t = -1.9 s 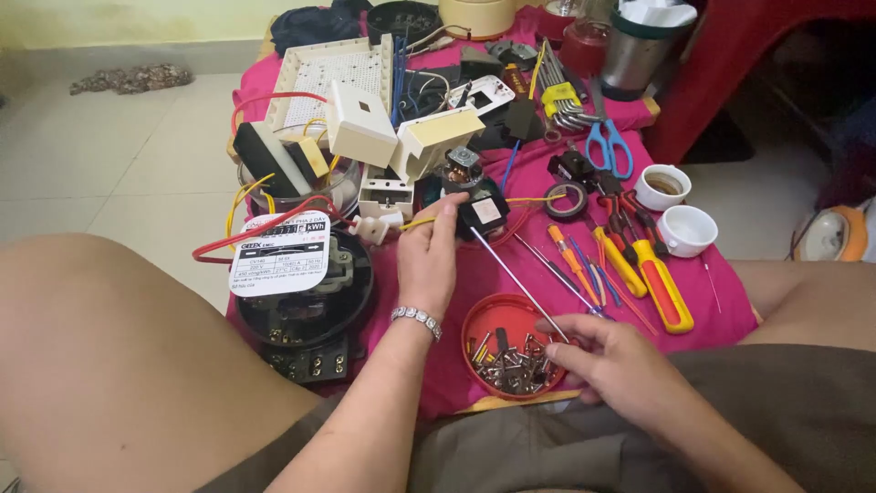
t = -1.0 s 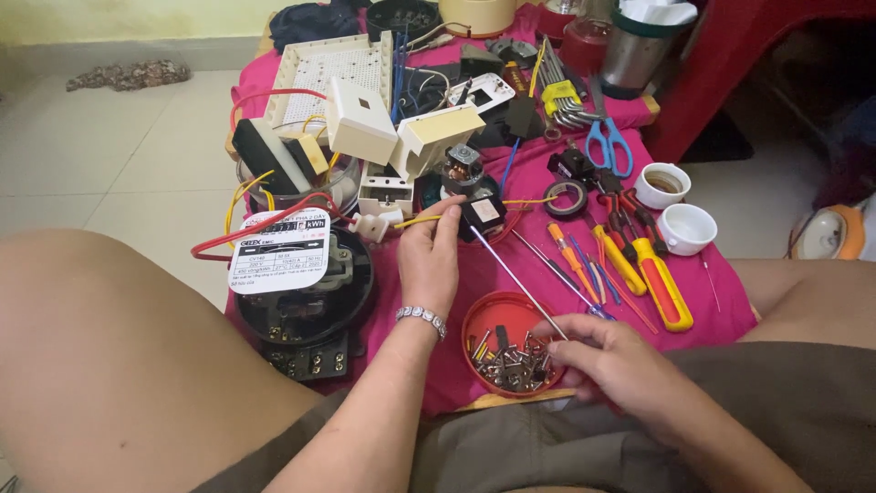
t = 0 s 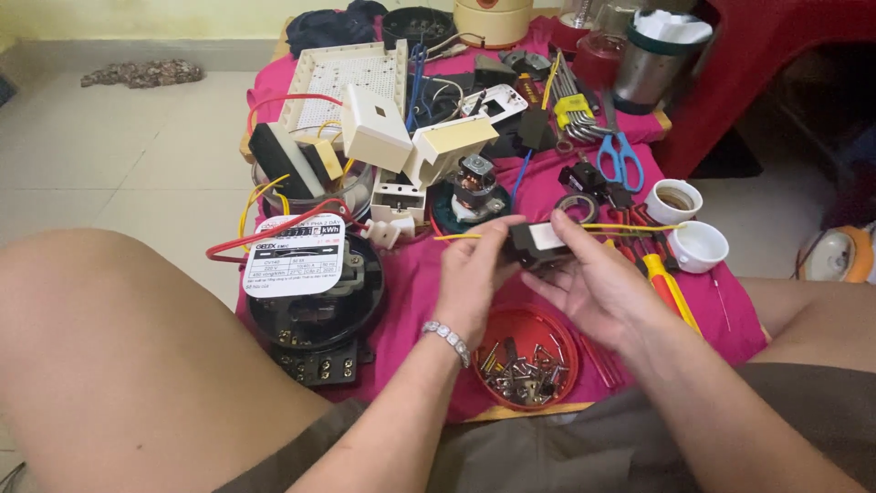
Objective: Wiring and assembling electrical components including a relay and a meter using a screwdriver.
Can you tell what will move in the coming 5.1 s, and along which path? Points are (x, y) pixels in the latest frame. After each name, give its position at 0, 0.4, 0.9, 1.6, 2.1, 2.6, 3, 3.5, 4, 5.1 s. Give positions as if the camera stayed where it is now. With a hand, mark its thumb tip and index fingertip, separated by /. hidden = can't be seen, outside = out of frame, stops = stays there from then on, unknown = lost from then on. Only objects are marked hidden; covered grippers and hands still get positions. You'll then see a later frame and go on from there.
black circuit breaker with yellow leads: (539, 242) (545, 251) (520, 236) (506, 237) (461, 213) (471, 221) stops
long blue-handled screwdriver: (601, 323) (610, 335) (610, 335) (589, 302) (577, 310) (559, 355) (559, 356) (560, 360) (554, 361) (553, 351)
short yellow-green wire: (458, 237) (466, 230) (473, 211) (484, 182) (441, 158) (445, 162) (438, 161) (438, 162) (441, 158) (429, 162)
left hand: (505, 226)/(520, 219) (491, 251)/(504, 232) (497, 203)/(517, 245) (501, 204)/(504, 228) (431, 198)/(468, 197) (438, 211)/(487, 209) (438, 210)/(480, 207) (442, 212)/(479, 212) (435, 210)/(480, 213) (436, 211)/(474, 209)
right hand: (555, 211)/(540, 230) (550, 218)/(544, 215) (546, 208)/(540, 211) (599, 293)/(593, 289) (585, 339)/(567, 307) (566, 376)/(543, 346) (565, 373)/(540, 348) (560, 365)/(525, 341) (556, 367)/(522, 348) (556, 363)/(530, 340)

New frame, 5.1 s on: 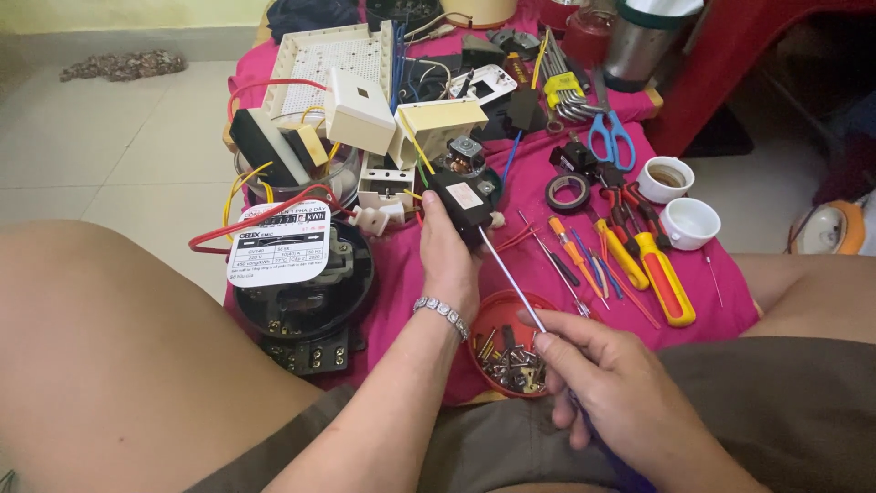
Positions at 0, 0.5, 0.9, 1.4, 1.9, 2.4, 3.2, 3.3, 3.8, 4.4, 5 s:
black circuit breaker with yellow leads: (461, 205) (464, 210) (492, 218) (528, 247) (557, 223) (564, 214) (560, 216) (559, 216) (550, 219) (540, 217) (524, 215)
long blue-handled screwdriver: (543, 333) (611, 277) (567, 256) (591, 271) stops
short yellow-green wire: (416, 145) (421, 144) (471, 153) (468, 188) (465, 219) (492, 198) (496, 197) (497, 198) (490, 199) (477, 199) (460, 203)
left hand: (424, 196)/(463, 193) (425, 195)/(470, 199) (457, 182)/(484, 215) (517, 213)/(524, 243) (451, 202)/(480, 212) (498, 199)/(495, 181) (502, 197)/(498, 181) (504, 199)/(502, 183) (503, 201)/(504, 183) (491, 203)/(494, 187) (483, 203)/(481, 190)
right hand: (546, 344)/(522, 323) (609, 274)/(604, 270) (568, 264)/(566, 248) (549, 240)/(521, 208) (598, 199)/(569, 207) (613, 189)/(571, 212) (609, 190)/(567, 209) (608, 191)/(566, 212) (598, 198)/(566, 213) (583, 194)/(562, 211) (558, 193)/(547, 210)

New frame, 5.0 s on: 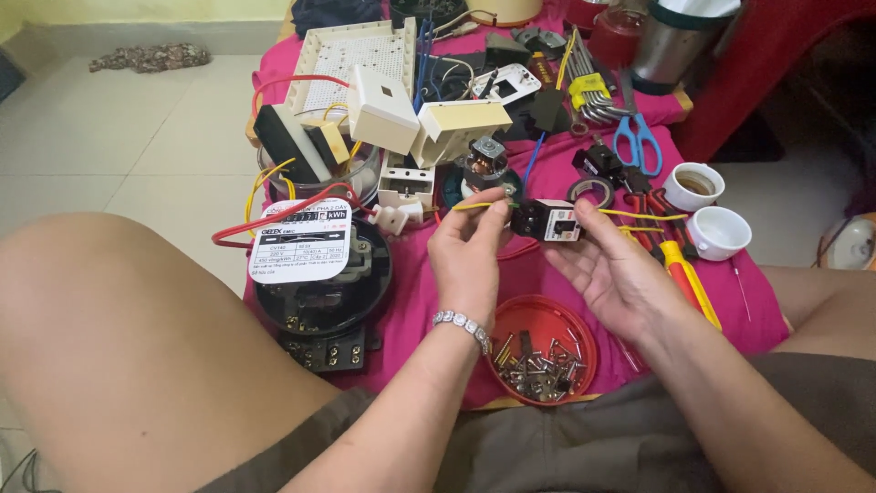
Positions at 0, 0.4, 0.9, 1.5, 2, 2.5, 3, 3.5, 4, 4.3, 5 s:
black circuit breaker with yellow leads: (545, 220) (528, 217) (529, 218) (523, 221) (513, 212) (494, 226) (492, 232) stops
long red-handled screwdriver: (626, 351) (626, 351) (626, 351) (626, 351) (626, 351) (626, 351) (636, 303) (746, 365) (750, 388) (710, 381) (704, 388)
short yellow-green wire: (479, 207) (459, 205) (462, 203) (451, 211) (439, 217) (431, 235) stops
left hand: (503, 208)/(501, 194) (497, 206)/(502, 203) (500, 201)/(488, 186) (488, 203)/(500, 201) (472, 202)/(484, 189) (461, 219)/(470, 204) (459, 224)/(469, 212) (459, 227)/(470, 213) (460, 229)/(471, 214) (460, 229)/(471, 213) (467, 227)/(476, 210)
right hand: (581, 200)/(568, 216) (556, 195)/(546, 216) (561, 195)/(548, 217) (545, 192)/(545, 217) (588, 239)/(604, 242) (611, 303)/(629, 298) (610, 308)/(620, 310) (676, 372)/(667, 341) (614, 358)/(610, 329) (591, 337)/(593, 317) (603, 317)/(572, 323)

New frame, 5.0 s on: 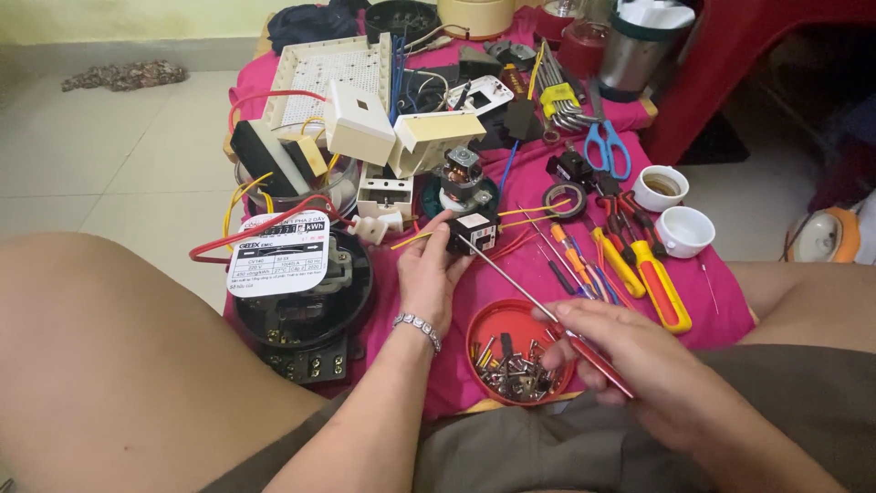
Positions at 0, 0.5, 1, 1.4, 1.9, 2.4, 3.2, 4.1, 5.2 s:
black circuit breaker with yellow leads: (471, 233) (473, 227) (470, 221) (471, 217) (471, 214) (472, 217) (475, 216) (472, 208) (468, 202)
long red-handled screwdriver: (564, 330) (560, 317) (558, 317) (557, 319) (562, 321) (559, 323) (563, 319) (559, 310) (554, 318)
short yellow-green wire: (412, 240) (414, 234) (411, 232) (410, 229) (410, 224) (411, 226) (414, 223) (409, 218) (406, 215)
left hand: (442, 228)/(450, 212) (446, 224)/(455, 207) (444, 220)/(451, 201) (442, 215)/(450, 197) (442, 212)/(450, 194) (443, 215)/(451, 197) (448, 214)/(455, 194) (444, 206)/(452, 190) (439, 200)/(448, 183)
right hand: (568, 308)/(541, 316) (571, 316)/(554, 322) (565, 324)/(549, 319) (554, 330)/(544, 315) (581, 304)/(551, 313) (562, 320)/(539, 307) (575, 320)/(544, 304) (588, 299)/(562, 320) (550, 321)/(532, 296)

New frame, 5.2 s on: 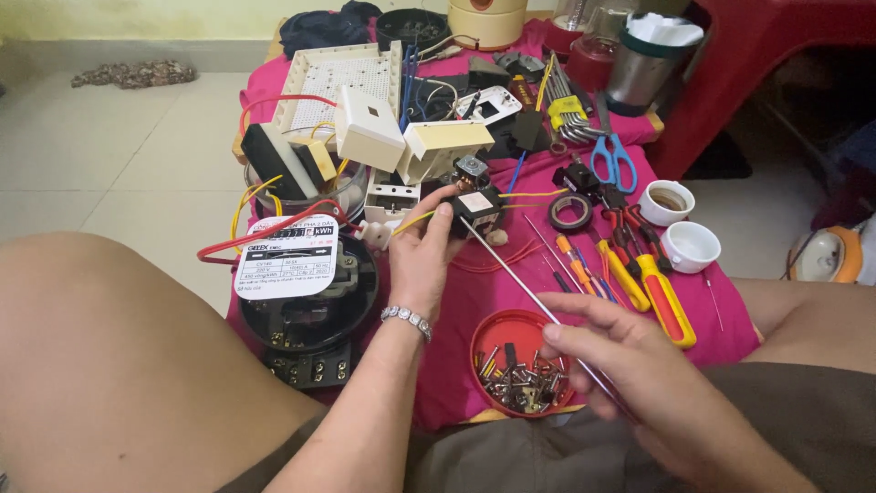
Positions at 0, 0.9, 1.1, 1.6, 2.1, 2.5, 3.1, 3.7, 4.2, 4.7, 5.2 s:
black circuit breaker with yellow leads: (475, 211) (479, 213) (479, 212) (478, 211) (476, 213) (459, 209) (451, 197) (454, 210) (476, 234) (476, 233) (488, 243)
long red-handled screwdriver: (561, 329) (553, 328) (550, 323) (562, 330) (556, 315) (544, 324) (591, 301) (577, 306) (558, 319) stops
short yellow-green wire: (413, 222) (418, 225) (417, 224) (414, 225) (411, 225) (399, 225) (379, 220) (385, 228) (409, 231) (420, 258) (427, 259)
left hand: (447, 208)/(456, 192) (451, 214)/(460, 195) (449, 213)/(459, 195) (448, 211)/(459, 195) (447, 213)/(456, 197) (429, 207)/(434, 189) (403, 196)/(418, 203) (412, 200)/(423, 196) (441, 222)/(457, 215) (441, 239)/(458, 238) (455, 235)/(456, 241)
right hand: (557, 332)/(539, 306) (552, 336)/(532, 302) (561, 327)/(523, 301) (574, 315)/(534, 295) (582, 303)/(604, 329) (557, 310)/(517, 291) (592, 326)/(586, 310) (575, 322)/(570, 290) (635, 280)/(631, 280) (613, 283)/(602, 280) (591, 266)/(591, 266)

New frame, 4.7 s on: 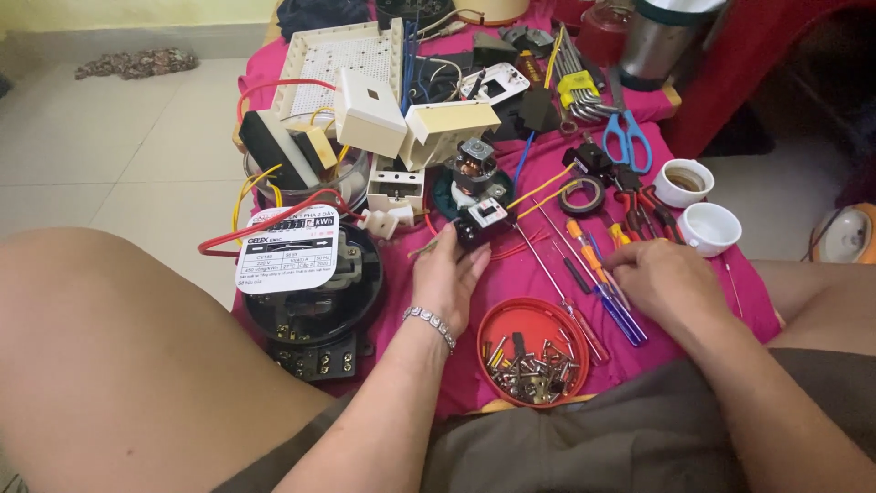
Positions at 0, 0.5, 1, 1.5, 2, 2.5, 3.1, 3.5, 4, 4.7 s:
black circuit breaker with yellow leads: (483, 222) (496, 232) (516, 214) (528, 221) (517, 220) (581, 203) (603, 199) (602, 201) (575, 209) (554, 220)
short yellow-green wire: (426, 248) (433, 249) (447, 243) (458, 239) (442, 222) (514, 185) (543, 176) (541, 175) (515, 181) (496, 197)
short blue wire: hidden hidden hidden hidden hidden hidden (490, 228) (512, 238) (471, 221) (471, 213)
left hand: (448, 229)/(464, 227) (461, 224)/(463, 230) (472, 215)/(489, 218) (484, 214)/(505, 213) (473, 194)/(490, 202) (512, 237)/(506, 216) (482, 246)/(483, 236) (498, 224)/(504, 217) (463, 212)/(468, 214) (482, 211)/(474, 209)
right hand: (625, 272)/(613, 270) (603, 255)/(603, 255) (582, 221)/(587, 216) (530, 247)/(550, 240) (539, 205)/(539, 205) (618, 186)/(597, 208) (646, 185)/(617, 207) (642, 186)/(619, 208) (613, 194)/(589, 217) (589, 207)/(565, 228)

